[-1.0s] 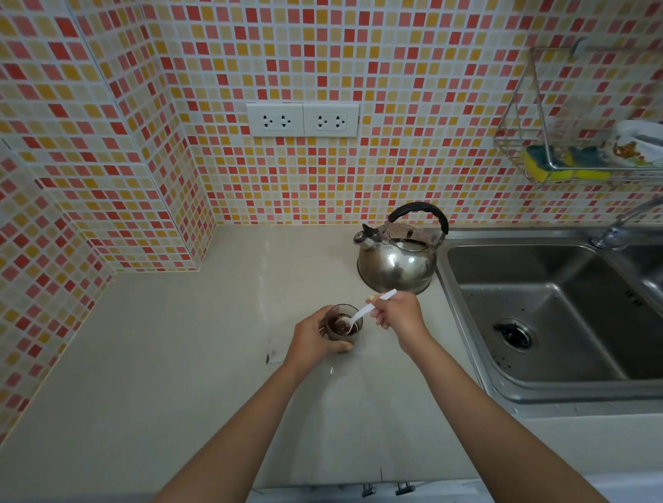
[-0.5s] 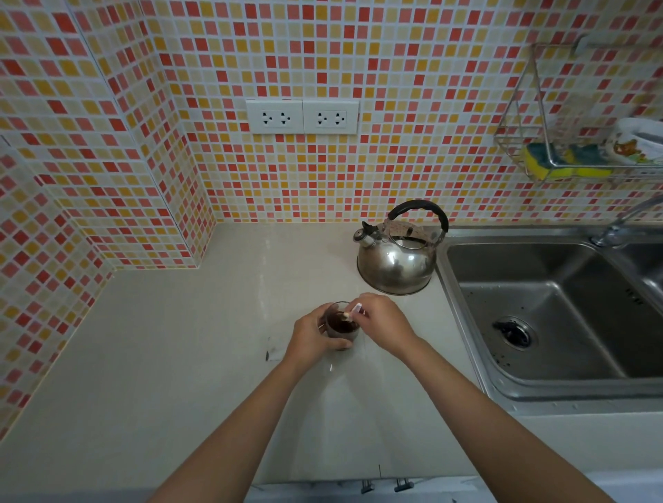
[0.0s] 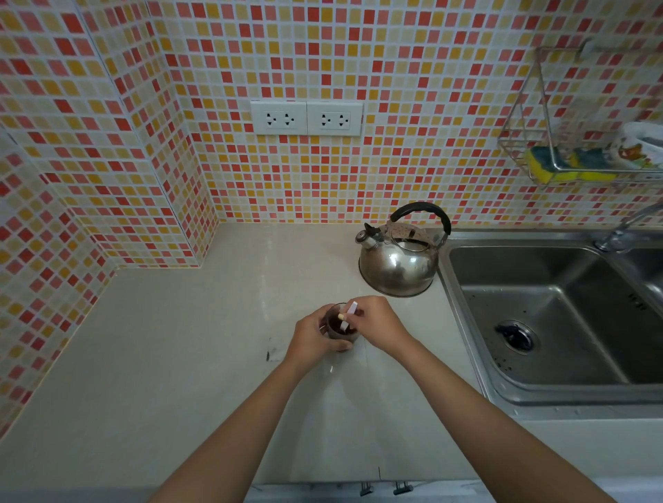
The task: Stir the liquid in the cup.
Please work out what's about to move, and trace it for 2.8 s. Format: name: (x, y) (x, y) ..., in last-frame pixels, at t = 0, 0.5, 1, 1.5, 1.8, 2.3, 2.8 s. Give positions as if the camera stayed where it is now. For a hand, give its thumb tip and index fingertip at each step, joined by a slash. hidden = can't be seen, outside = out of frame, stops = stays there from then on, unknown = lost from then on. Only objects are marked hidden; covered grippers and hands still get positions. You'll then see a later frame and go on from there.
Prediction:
right hand: (345, 313)/(346, 324) (354, 307)/(349, 314) (346, 307)/(344, 321) (347, 304)/(343, 313) (343, 307)/(344, 322) (345, 304)/(341, 315) (351, 301)/(346, 315)

